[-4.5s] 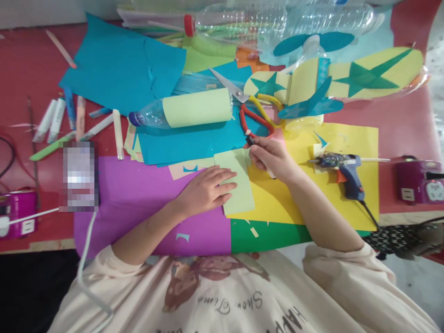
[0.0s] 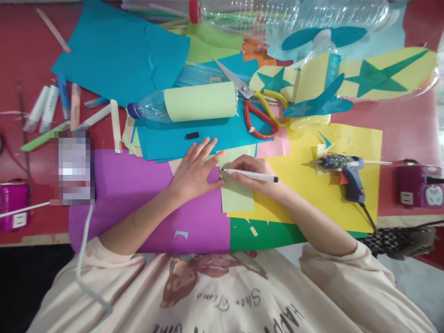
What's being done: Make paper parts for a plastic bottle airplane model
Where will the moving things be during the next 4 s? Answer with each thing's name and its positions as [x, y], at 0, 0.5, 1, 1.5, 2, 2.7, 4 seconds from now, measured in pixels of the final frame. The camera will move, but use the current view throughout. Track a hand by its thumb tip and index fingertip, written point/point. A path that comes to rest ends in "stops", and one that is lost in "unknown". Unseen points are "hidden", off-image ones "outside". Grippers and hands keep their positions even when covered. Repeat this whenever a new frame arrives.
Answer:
white marker pen with black end: [250, 175] [249, 176] [248, 178] [249, 179] [255, 173] [258, 170] [276, 155]
right hand: [229, 175]/[230, 173] [228, 176]/[229, 176] [227, 178]/[228, 179] [228, 176]/[228, 177] [233, 169]/[233, 171] [237, 166]/[240, 169] [254, 154]/[261, 162]

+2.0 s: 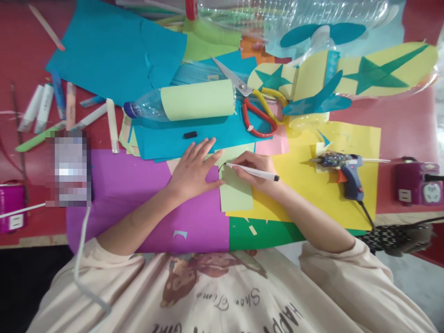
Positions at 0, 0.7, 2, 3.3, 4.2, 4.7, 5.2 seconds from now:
white marker pen with black end: [254, 172] [257, 168] [275, 154] [275, 151] [285, 146] [261, 147] [253, 154]
small black marker cap: [189, 135] [189, 135] [189, 135] [189, 135] [190, 135] [200, 146] [216, 158]
right hand: [232, 168]/[232, 170] [235, 165]/[238, 168] [252, 153]/[260, 161] [254, 155]/[265, 161] [264, 136]/[261, 150] [265, 134]/[246, 146] [253, 149]/[246, 153]

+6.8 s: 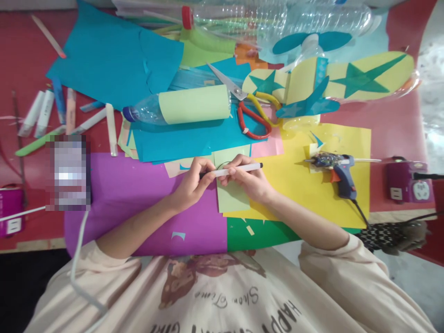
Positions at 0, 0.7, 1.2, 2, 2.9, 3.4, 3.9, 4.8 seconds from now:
white marker pen with black end: [236, 170] [187, 143] stops
small black marker cap: [210, 174] [177, 143] stops
folded light green paper: [232, 183] [232, 183] [232, 180] [228, 179] [218, 171] [215, 169] stops
scissors with red and yellow handles: [243, 96] [243, 96] [243, 96] [243, 96] [243, 97] [269, 87] [262, 128] [250, 196]
left hand: [214, 176]/[213, 172] [210, 170]/[219, 163] [230, 212]/[245, 203] [229, 189]/[235, 179] [222, 180]/[230, 170] [221, 178]/[230, 163] [218, 173]/[223, 164] [214, 171]/[223, 173]
right hand: [229, 169]/[229, 173] [241, 155]/[240, 156] [237, 157]/[245, 161] [240, 154]/[243, 149] [247, 115]/[246, 96] [260, 121]/[254, 100] unknown

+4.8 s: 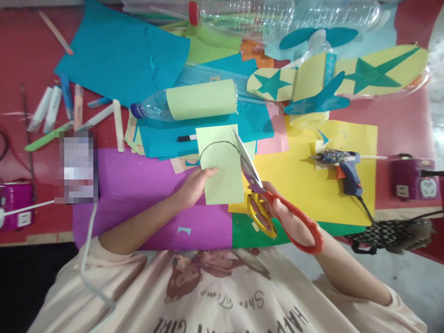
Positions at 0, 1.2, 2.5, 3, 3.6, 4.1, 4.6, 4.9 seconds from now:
folded light green paper: [221, 165] [220, 165] [220, 170] [218, 168] [218, 144] [217, 145] [213, 151] [211, 151]
scissors with red and yellow handles: [259, 189] [259, 186] hidden [263, 190] [254, 178] [256, 180] stops
left hand: [219, 167]/[228, 169] [218, 167]/[226, 169] [222, 171]/[222, 174] [219, 164]/[221, 168] [198, 178]/[217, 160] [212, 163]/[209, 150] [208, 167]/[204, 151] [205, 165]/[197, 144]

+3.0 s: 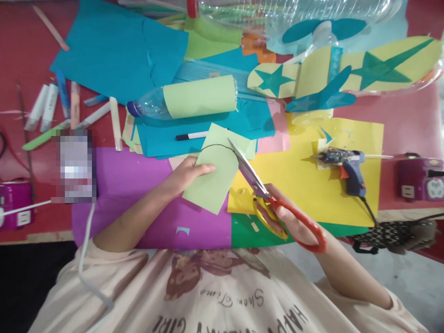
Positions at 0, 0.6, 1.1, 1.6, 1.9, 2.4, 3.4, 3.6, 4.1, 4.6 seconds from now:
folded light green paper: [216, 167] [217, 143] [216, 144] [211, 150] [209, 150] [208, 150] [208, 143] [194, 155] stops
scissors with red and yellow handles: [262, 191] [252, 180] [254, 182] [255, 184] [255, 185] [257, 187] [255, 186] [245, 195] [247, 192] [248, 192]
left hand: [218, 163]/[221, 168] [195, 180]/[216, 160] [211, 163]/[208, 149] [207, 167]/[203, 150] [204, 165]/[195, 143] [202, 161]/[198, 148] [188, 188]/[206, 162] [201, 172]/[210, 180] [212, 169]/[200, 189] [212, 168]/[200, 189]
right hand: [273, 208]/[253, 202] [265, 193]/[242, 190] [289, 202]/[245, 193] [281, 204]/[247, 199] [282, 205]/[248, 198] [281, 208]/[250, 195] [273, 205]/[247, 200] [264, 215]/[240, 210] [279, 214]/[242, 210] [274, 211]/[242, 206]

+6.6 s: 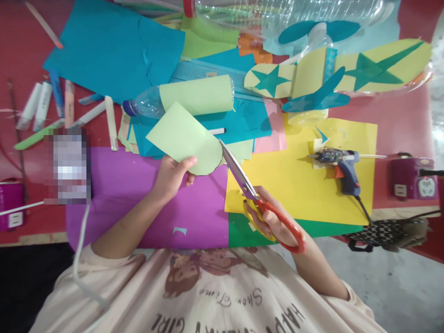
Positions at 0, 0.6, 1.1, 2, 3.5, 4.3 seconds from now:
folded light green paper: [185, 141] [184, 140] [187, 139] [210, 144] [223, 153] [209, 151]
scissors with red and yellow handles: [250, 192] [253, 190] [266, 151] [253, 127] stops
left hand: [198, 159]/[192, 173] [195, 159]/[191, 170] [197, 158]/[192, 172] [216, 162]/[201, 176] [202, 152]/[200, 164] [209, 160]/[207, 140]
right hand: [265, 213]/[244, 199] [261, 208]/[247, 199] [260, 163]/[262, 154] [246, 126]/[245, 136] [236, 145]/[231, 138] [228, 161]/[220, 140]

